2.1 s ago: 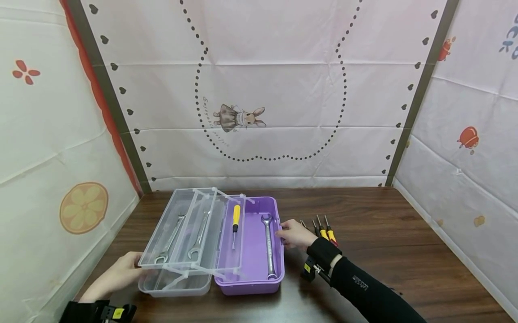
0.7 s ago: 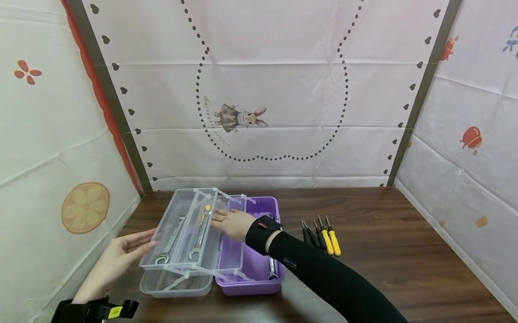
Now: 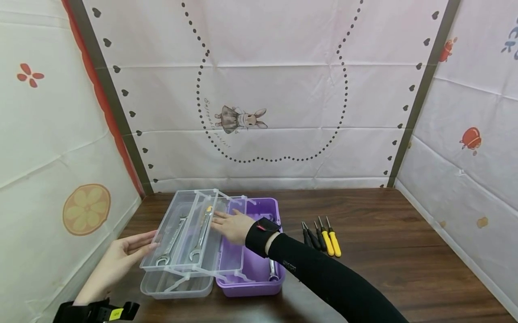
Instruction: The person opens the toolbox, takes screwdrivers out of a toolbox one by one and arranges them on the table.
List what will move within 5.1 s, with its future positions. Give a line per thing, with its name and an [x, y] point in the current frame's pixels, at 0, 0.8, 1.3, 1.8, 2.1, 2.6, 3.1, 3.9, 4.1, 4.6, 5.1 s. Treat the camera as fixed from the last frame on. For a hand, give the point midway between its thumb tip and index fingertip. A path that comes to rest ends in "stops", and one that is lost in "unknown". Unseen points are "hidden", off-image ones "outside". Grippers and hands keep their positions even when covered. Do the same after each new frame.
yellow-handled screwdriver: [206, 223] [212, 223] [213, 225] [214, 227] [216, 229] [220, 231] [235, 222] [296, 196] [316, 200] [336, 219] [341, 230]
right hand: [206, 226] [207, 227] [210, 227] [212, 223] [213, 224] [218, 225] [231, 215] [288, 200] [305, 201] [327, 220] [333, 233]

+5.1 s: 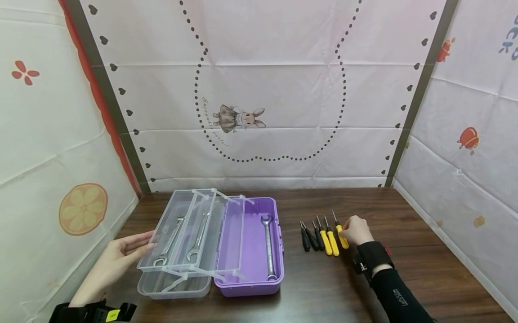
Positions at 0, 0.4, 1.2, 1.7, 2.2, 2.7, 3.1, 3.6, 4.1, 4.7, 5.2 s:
purple toolbox with clear lid: [222, 245] [222, 245] [222, 245] [222, 245] [222, 245] [222, 245] [222, 243] [225, 242] [234, 240] [242, 239] [246, 240]
left hand: [147, 236] [147, 237] [147, 236] [140, 234] [147, 265] [148, 261] [144, 252] [145, 232] [188, 228] [228, 235] [267, 254]
right hand: [331, 232] [332, 238] [324, 227] [286, 218] [269, 234] [265, 237] [265, 237] [265, 237] [270, 232] [274, 229] [275, 227]

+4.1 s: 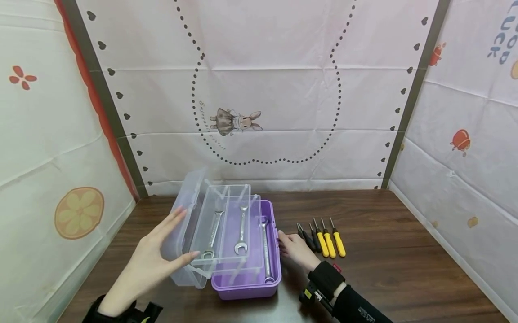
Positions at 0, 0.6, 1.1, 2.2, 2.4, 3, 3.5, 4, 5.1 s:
purple toolbox with clear lid: [231, 242] [239, 241] [243, 242] stops
left hand: [184, 230] [224, 237] [263, 255] [261, 262] unknown
right hand: [266, 234] [271, 231] [272, 229] [268, 224] [267, 226] [277, 216] [268, 223] [267, 225] [266, 231]

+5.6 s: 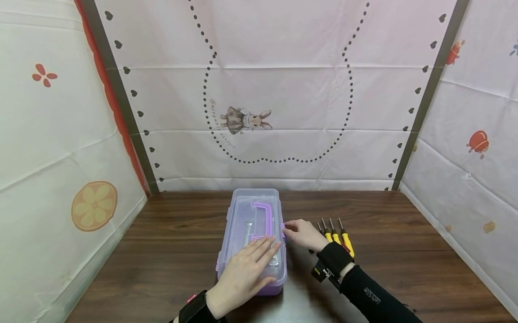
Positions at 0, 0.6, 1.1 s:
left hand: [267, 260] [255, 260] unknown

